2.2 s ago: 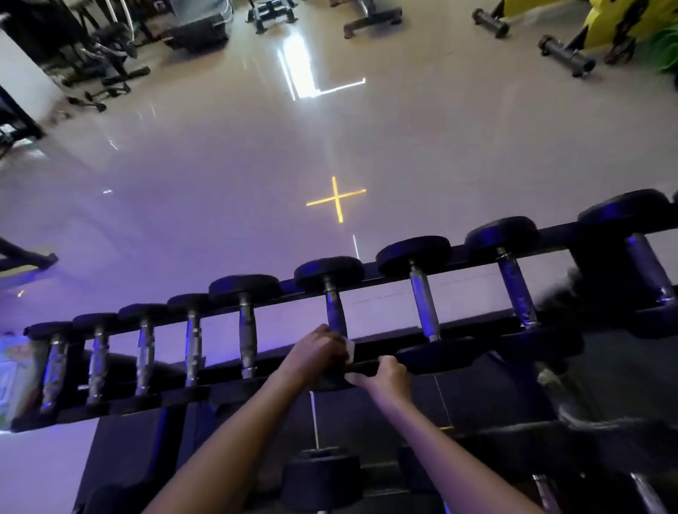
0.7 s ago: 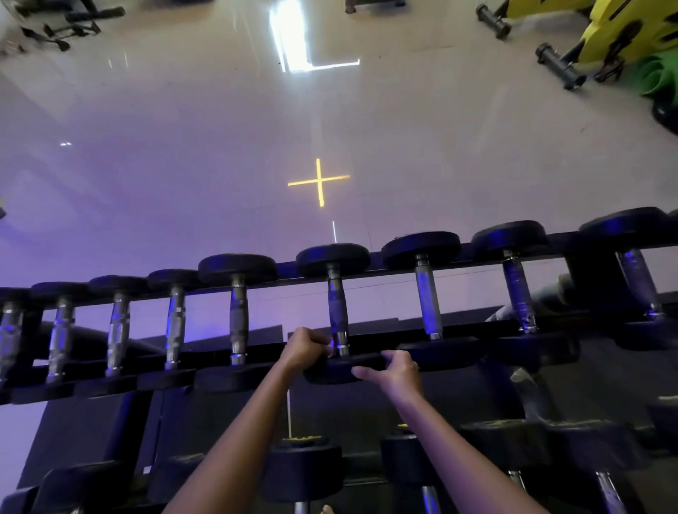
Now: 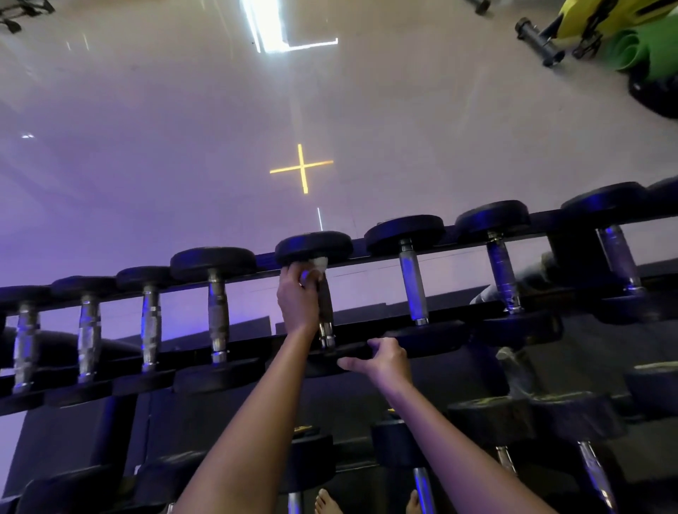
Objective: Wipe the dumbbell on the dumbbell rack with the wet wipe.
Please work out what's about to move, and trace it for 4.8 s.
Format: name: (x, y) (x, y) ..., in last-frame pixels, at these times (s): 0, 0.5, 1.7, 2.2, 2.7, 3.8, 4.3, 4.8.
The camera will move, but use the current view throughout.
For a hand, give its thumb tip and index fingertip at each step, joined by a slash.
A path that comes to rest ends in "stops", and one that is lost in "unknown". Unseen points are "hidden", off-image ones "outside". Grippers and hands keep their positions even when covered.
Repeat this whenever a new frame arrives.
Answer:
white wet wipe: (318, 265) (322, 264) (304, 267) (327, 304) (329, 302) (306, 286) (300, 295) (308, 287)
black dumbbell with wide flat heads: (323, 302) (324, 303) (321, 299) (322, 297) (319, 301) (301, 307) stops
left hand: (309, 274)/(310, 270) (319, 274)/(321, 271) (308, 275)/(309, 270) (318, 306)/(323, 304) (325, 301)/(327, 301) (300, 291)/(302, 288) (295, 306)/(296, 303) (306, 291)/(308, 290)
right hand: (338, 358)/(370, 339) (338, 358)/(370, 340) (338, 357)/(370, 337) (336, 357)/(367, 339) (345, 351)/(362, 347) (314, 368)/(326, 342) (337, 356)/(332, 348) (321, 357)/(334, 336)

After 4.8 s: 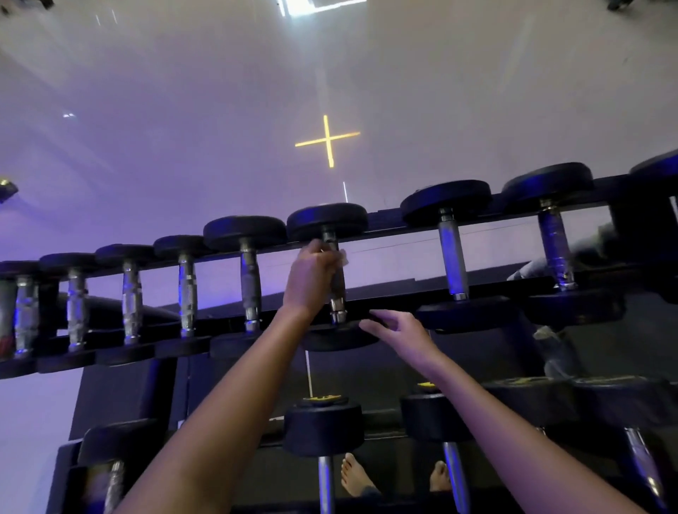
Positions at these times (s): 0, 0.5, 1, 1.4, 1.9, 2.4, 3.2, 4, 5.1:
white wet wipe: (341, 258) (341, 256) (341, 255) (328, 261) (325, 255) (339, 268) (350, 298) (481, 283) hidden
left hand: (340, 262)/(341, 261) (340, 263)/(343, 266) (339, 265)/(342, 265) (322, 261)/(323, 255) (323, 261)/(329, 257) (354, 298)/(349, 290) (341, 299)/(343, 297) (473, 284)/(478, 284) (473, 278)/(469, 279)
right hand: (356, 329)/(368, 308) (359, 326)/(376, 313) (359, 326)/(377, 312) (360, 325)/(376, 312) (361, 326)/(376, 311) (359, 326)/(376, 312) (364, 324)/(373, 317) (515, 301)/(508, 302) (483, 312)/(493, 305)

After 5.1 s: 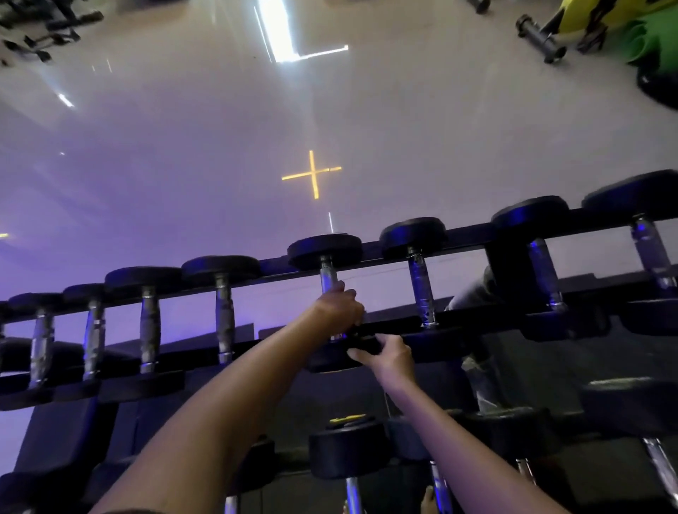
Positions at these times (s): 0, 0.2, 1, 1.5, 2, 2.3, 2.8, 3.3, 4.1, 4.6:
white wet wipe: hidden hidden (322, 325) (328, 295) (334, 265) (325, 268) (315, 271) (341, 267) (312, 269) (333, 268)
left hand: (349, 317)/(352, 317) (348, 323)/(353, 324) (324, 335)/(328, 336) (322, 335)/(331, 336) (336, 275)/(337, 277) (326, 269)/(326, 274) (319, 271)/(321, 271) (348, 294)/(342, 279) (317, 276)/(318, 273) (337, 281)/(339, 274)
right hand: (344, 350)/(365, 342) (346, 349)/(368, 342) (350, 348)/(377, 332) stops

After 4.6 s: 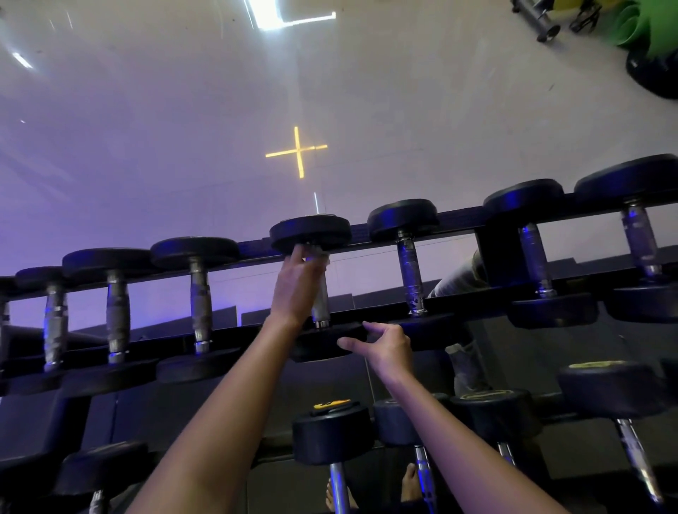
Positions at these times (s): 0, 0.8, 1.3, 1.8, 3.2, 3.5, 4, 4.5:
white wet wipe: (317, 253) (317, 256) (302, 262) (304, 270) (330, 287) (331, 278) (329, 300) (303, 273)
left hand: (321, 267)/(324, 260) (307, 266)/(321, 259) (304, 263)/(305, 261) (305, 276)/(315, 278) (327, 288)/(321, 293) (321, 281)/(327, 278) (305, 320)/(328, 301) (301, 274)/(304, 264)

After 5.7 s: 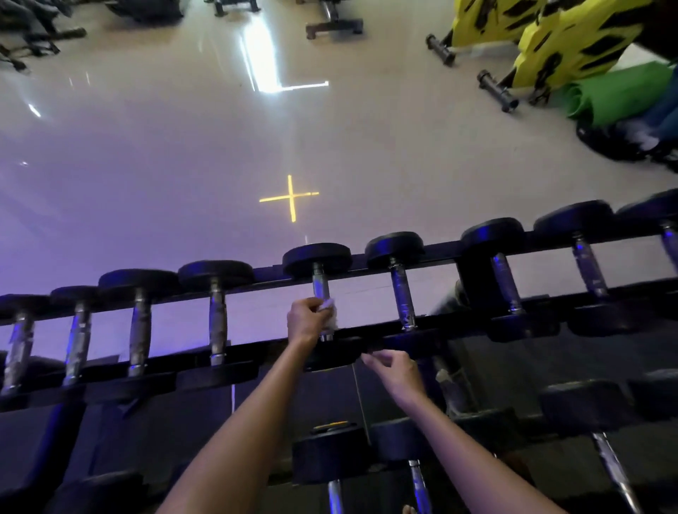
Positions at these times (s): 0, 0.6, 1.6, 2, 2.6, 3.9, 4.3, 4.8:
white wet wipe: (328, 312) (389, 313) (397, 320) (400, 323) (419, 322) (411, 267) stops
black dumbbell with small thick heads: (402, 295) (400, 293) (392, 297) (391, 297) (415, 293) (414, 295) (401, 298) (387, 301)
left hand: (332, 308)/(330, 312) (396, 307)/(396, 307) (423, 315)/(427, 319) (403, 326)/(400, 323) (422, 324)/(411, 314) (413, 270)/(412, 264) (405, 267)/(405, 265) (406, 271)/(407, 269)
right hand: (360, 354)/(370, 356) (435, 330)/(437, 321) (426, 347)/(435, 342) (422, 342)/(430, 342) (455, 332)/(461, 328) (460, 330)/(455, 328) (448, 338)/(455, 334) (423, 348)/(428, 329)

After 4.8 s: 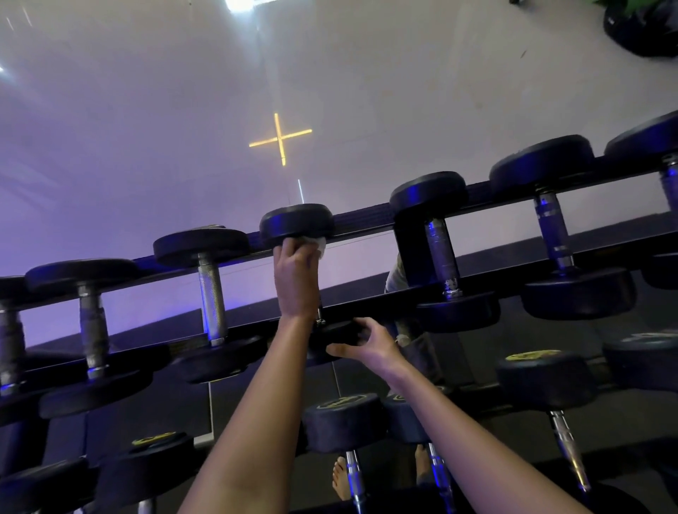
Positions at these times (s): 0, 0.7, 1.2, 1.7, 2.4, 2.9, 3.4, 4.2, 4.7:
white wet wipe: (315, 245) (306, 248) (339, 304) (348, 289) (343, 295) (325, 290) (332, 260) (323, 255) (325, 251)
black dumbbell with small thick heads: (309, 283) (328, 277) (339, 273) (339, 274) (324, 279) (309, 281) (323, 277) (338, 273) (345, 272)
left hand: (314, 253)/(316, 250) (307, 257)/(310, 251) (342, 300)/(339, 298) (347, 303)/(350, 297) (345, 307)/(343, 305) (321, 296)/(325, 297) (328, 270)/(331, 268) (326, 256)/(326, 254) (332, 256)/(340, 252)
right hand: (326, 350)/(346, 320) (362, 334)/(378, 321) (373, 334)/(389, 315) (374, 338)/(381, 321) (352, 342)/(369, 325) (314, 345)/(339, 327) (352, 341)/(373, 314) (355, 326)/(382, 316) (362, 337)/(395, 312)

